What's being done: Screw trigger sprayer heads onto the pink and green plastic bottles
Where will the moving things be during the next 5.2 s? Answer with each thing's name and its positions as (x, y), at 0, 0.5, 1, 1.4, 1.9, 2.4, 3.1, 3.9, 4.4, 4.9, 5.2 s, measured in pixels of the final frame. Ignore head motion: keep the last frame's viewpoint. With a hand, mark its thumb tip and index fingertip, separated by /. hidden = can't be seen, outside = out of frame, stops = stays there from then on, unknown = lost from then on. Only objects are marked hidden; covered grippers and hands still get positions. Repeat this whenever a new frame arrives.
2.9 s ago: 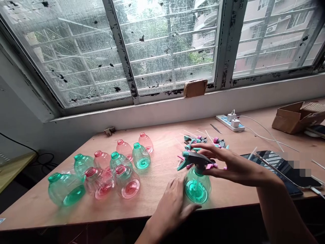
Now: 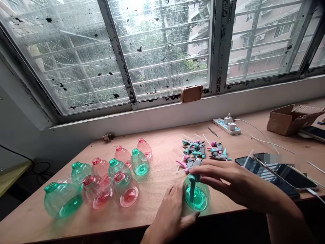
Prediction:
green plastic bottle: (197, 195) (196, 194) (196, 195) (197, 196) (197, 198) (194, 199) (192, 198) (183, 187) (160, 173) (167, 139) (171, 132)
gray and teal trigger sprayer: (193, 182) (192, 166) (190, 165) (192, 168) (195, 168) (191, 170) (191, 171) (180, 161) (159, 151) (165, 125) (170, 119)
left hand: (196, 216)/(192, 184) (196, 217)/(190, 177) (196, 217)/(191, 181) (196, 220)/(192, 182) (197, 224)/(191, 179) (202, 227)/(191, 183) (196, 224)/(190, 179) (188, 203)/(176, 173) (170, 187)/(157, 171) (184, 204)/(185, 181) (188, 205)/(187, 181)
right hand: (203, 181)/(188, 177) (191, 167)/(187, 158) (190, 160)/(186, 158) (199, 172)/(181, 162) (200, 166)/(184, 157) (193, 172)/(185, 158) (191, 181)/(186, 160) (178, 168)/(181, 152) (155, 162)/(160, 147) (163, 129)/(165, 124) (168, 123)/(170, 119)

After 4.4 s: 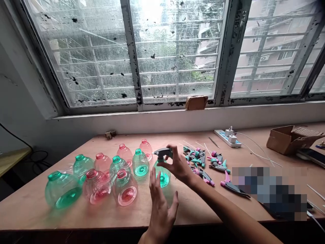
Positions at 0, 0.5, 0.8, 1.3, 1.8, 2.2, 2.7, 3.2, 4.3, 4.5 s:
green plastic bottle: (162, 175) (169, 144) (174, 137) (175, 135) stops
gray and teal trigger sprayer: (164, 153) (170, 129) (175, 124) stops
green plastic bottle: (141, 164) (141, 164) (141, 164) (141, 164) (141, 164) (163, 173) (175, 186) (179, 188) (185, 193) (185, 193)
gray and teal trigger sprayer: hidden hidden hidden hidden hidden hidden hidden (210, 155) (240, 144) (238, 148)
left hand: (171, 190)/(161, 172) (182, 210)/(186, 187) (186, 211)/(186, 186) (186, 214)/(186, 186) (186, 213)/(185, 187) (184, 209)/(190, 198) (179, 193)/(167, 175) (183, 197)/(171, 176) (190, 207)/(180, 177) (190, 208)/(179, 178)
right hand: (158, 163)/(165, 149) (167, 133)/(170, 128) (172, 128)/(174, 125) (154, 138)/(153, 130) (137, 166)/(138, 148) (162, 179)/(160, 162) (201, 163)/(199, 154) (207, 154)/(204, 155) (239, 145)/(239, 138) (235, 152)/(236, 141)

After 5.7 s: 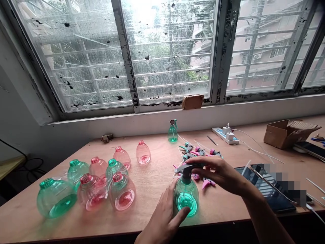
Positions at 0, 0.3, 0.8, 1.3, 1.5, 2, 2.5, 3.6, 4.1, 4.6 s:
green plastic bottle: (187, 197) (186, 196) (186, 197) (186, 197) (186, 197) (189, 201) (190, 202) (186, 197) (201, 199) (186, 196)
gray and teal trigger sprayer: (188, 168) (190, 170) (190, 177) (183, 170) (183, 166) (185, 169) (188, 172) (190, 172) (181, 217) (169, 211)
left hand: (188, 209)/(180, 179) (188, 207)/(179, 178) (188, 208)/(179, 178) (188, 209)/(180, 180) (188, 209)/(179, 179) (190, 214)/(181, 180) (190, 215)/(183, 181) (186, 209)/(178, 178) (193, 224)/(189, 189) (187, 211)/(183, 183)
right hand: (192, 173)/(185, 164) (195, 178)/(185, 160) (193, 176)/(178, 169) (195, 172)/(185, 159) (189, 175)/(182, 164) (188, 167)/(176, 162) (190, 180)/(180, 161) (202, 162)/(190, 161) (189, 205)/(181, 200) (175, 207)/(162, 185)

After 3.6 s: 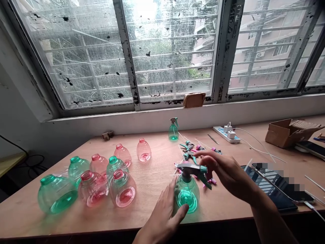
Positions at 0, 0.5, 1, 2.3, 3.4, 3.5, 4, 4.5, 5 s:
green plastic bottle: (187, 195) (202, 197) (187, 194) (191, 211) (193, 221) (193, 223) (173, 188) (163, 156) (164, 138)
gray and teal trigger sprayer: (191, 170) (182, 215) (171, 209) (186, 179) (199, 178) (199, 180) (170, 162) (161, 136) (164, 125)
left hand: (187, 207)/(179, 176) (194, 221)/(190, 187) (188, 209)/(184, 181) (194, 236)/(190, 187) outside/(194, 204) outside/(195, 204) (182, 197)/(167, 173) (172, 192)/(163, 173) (186, 210)/(184, 182)
right hand: (204, 160)/(192, 159) (190, 203)/(182, 198) (176, 205)/(163, 182) (190, 186)/(181, 165) (194, 154)/(191, 173) (195, 155)/(189, 174) (171, 181)/(166, 165) (159, 147)/(162, 145) (163, 132)/(165, 130)

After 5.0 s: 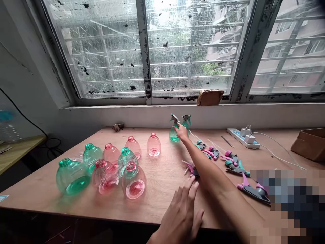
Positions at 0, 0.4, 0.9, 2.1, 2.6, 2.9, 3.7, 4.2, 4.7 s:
pink plastic bottle: (134, 181) (134, 181) (134, 181) (190, 181) (196, 186) (198, 188) (200, 190) stops
gray and pink trigger sprayer: (219, 177) (219, 177) (219, 177) hidden (253, 140) (252, 141) (205, 164) (207, 163) (208, 168)
left hand: (198, 211)/(199, 182) (204, 216)/(197, 180) (205, 222)/(210, 216) (195, 194)/(181, 172) (199, 201)/(188, 175) (201, 204)/(189, 175) (204, 205)/(193, 177) stops
right hand: (174, 128)/(176, 125) (171, 125)/(182, 118) (128, 192)/(122, 169) unknown

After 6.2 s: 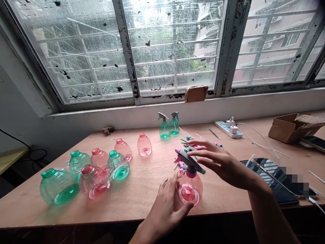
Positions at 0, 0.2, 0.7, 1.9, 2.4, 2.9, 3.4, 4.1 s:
pink plastic bottle: (189, 189) (191, 192) (190, 197) (186, 190) (186, 191) (193, 204) (189, 196) (188, 195)
gray and pink trigger sprayer: (190, 163) (190, 167) (188, 169) (187, 170) (186, 161) (196, 178) (192, 165) (190, 173)
left hand: (191, 204)/(181, 170) (192, 210)/(185, 175) (197, 220)/(187, 178) (195, 207)/(183, 173) (197, 210)/(182, 173) (200, 235)/(190, 183) (196, 218)/(185, 177) (195, 215)/(186, 177)
right hand: (200, 162)/(187, 156) (197, 167)/(183, 156) (190, 176)/(185, 159) (188, 178)/(182, 163) (185, 166)/(184, 156) (198, 175)/(180, 157) (189, 168)/(190, 160) (195, 177)/(185, 165)

